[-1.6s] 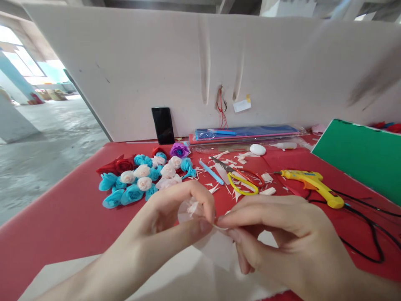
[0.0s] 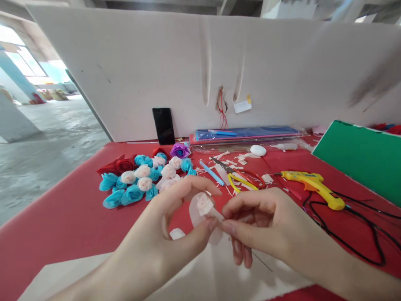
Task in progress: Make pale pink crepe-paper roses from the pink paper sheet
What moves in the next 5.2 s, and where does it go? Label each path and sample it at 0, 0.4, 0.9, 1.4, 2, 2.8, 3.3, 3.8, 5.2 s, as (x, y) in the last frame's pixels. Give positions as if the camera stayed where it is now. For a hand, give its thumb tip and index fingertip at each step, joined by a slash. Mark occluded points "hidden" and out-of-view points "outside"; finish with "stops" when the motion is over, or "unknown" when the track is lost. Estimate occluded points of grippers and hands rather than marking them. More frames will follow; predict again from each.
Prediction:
pale pink crepe-paper rose: (203, 207) (214, 199) (216, 214) (210, 202) (215, 199) (215, 203) (213, 199) (213, 206) (211, 213)
left hand: (215, 209)/(220, 202) (231, 208)/(231, 216) (224, 219)/(235, 235) (221, 204)/(231, 235) (227, 200)/(241, 213) (229, 210)/(232, 238) (237, 213)/(245, 229) (237, 210)/(237, 218) (207, 194)/(220, 210)
right hand: (206, 244)/(223, 238) (223, 220)/(227, 226) (231, 219)/(233, 238) (210, 235)/(207, 222) (221, 212)/(222, 233) (209, 242)/(218, 249) (215, 213)/(222, 250) (214, 253)/(223, 260) (225, 214)/(221, 232)

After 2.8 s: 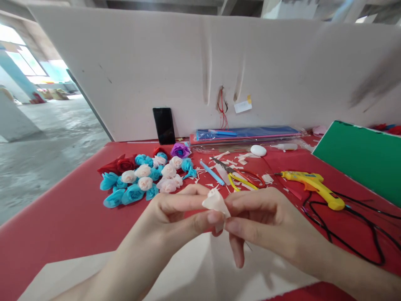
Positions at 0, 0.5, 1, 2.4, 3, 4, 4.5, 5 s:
pale pink crepe-paper rose: (216, 202) (214, 199) (214, 206) (212, 212) (216, 232) (220, 260) (230, 204) (220, 208)
left hand: (230, 210)/(233, 237) (237, 212)/(246, 228) (238, 209)/(238, 217) (208, 193)/(220, 210) (211, 213)/(214, 243) (216, 237)/(202, 253) (213, 216)/(224, 215) (216, 210)/(212, 213)
right hand: (209, 241)/(219, 248) (216, 213)/(222, 249) (215, 252)/(223, 258) (225, 213)/(221, 231) (227, 224)/(227, 247) (233, 230)/(224, 244) (226, 225)/(232, 243) (220, 235)/(224, 246)

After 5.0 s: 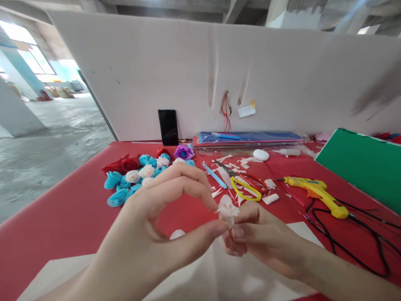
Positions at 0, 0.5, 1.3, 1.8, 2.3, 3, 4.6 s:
pale pink crepe-paper rose: (227, 212) (224, 214) (229, 218) (234, 225) (234, 226) (230, 220) (224, 231)
left hand: (224, 213)/(220, 216) (209, 199)/(213, 230) (204, 199)/(219, 230) unknown
right hand: (227, 238)/(230, 250) (225, 232)/(222, 250) (234, 248)/(231, 271) (238, 257)/(230, 283) (236, 257)/(233, 279) (218, 249)/(220, 273) (219, 251)/(222, 297)

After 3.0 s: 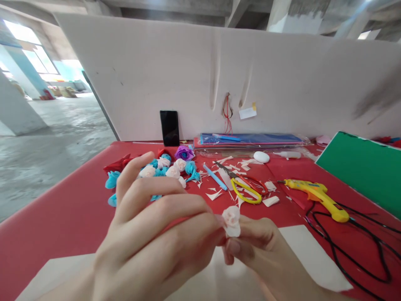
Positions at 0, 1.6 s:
pale pink crepe-paper rose: (231, 222) (224, 233)
left hand: (205, 206)/(220, 231) (208, 238)/(220, 260)
right hand: (219, 250)/(221, 274) (219, 252)/(222, 299)

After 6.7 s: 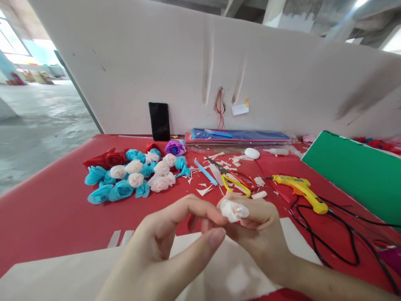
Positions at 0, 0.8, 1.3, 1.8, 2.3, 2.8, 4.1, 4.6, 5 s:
pale pink crepe-paper rose: (234, 212) (223, 209) (222, 211) (218, 210) (213, 209) (217, 221) outside outside outside
right hand: (205, 220)/(208, 240) (206, 220)/(202, 234) (210, 215)/(207, 229) (212, 219)/(213, 242) (212, 216)/(204, 229) (217, 211)/(212, 219) (220, 281)/(220, 300) (224, 296)/outside (222, 280)/(223, 296)

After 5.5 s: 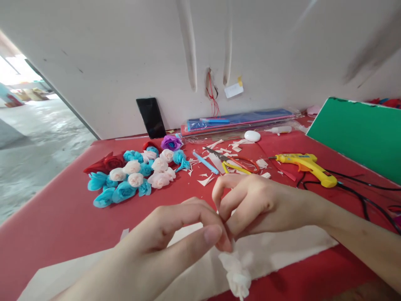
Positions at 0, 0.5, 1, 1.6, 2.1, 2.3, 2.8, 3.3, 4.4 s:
pale pink crepe-paper rose: (237, 277) (239, 266) (242, 269) (235, 274) (236, 222) (240, 216) (242, 234) (238, 234) (236, 243)
left hand: (221, 226)/(223, 256) (234, 237)/(220, 260) (232, 244)/(216, 266) (235, 235)/(217, 262) (235, 212)/(233, 214) (239, 221)/(232, 200) (237, 256)/(240, 226) (228, 249)/(236, 225) (227, 220)/(245, 229)
right hand: (222, 239)/(231, 257) (222, 238)/(229, 253) (223, 240)/(229, 255) (217, 244)/(228, 261) (211, 229)/(234, 247) (211, 240)/(235, 247) (201, 251)/(226, 272) (202, 255)/(217, 267) (208, 257)/(228, 260)

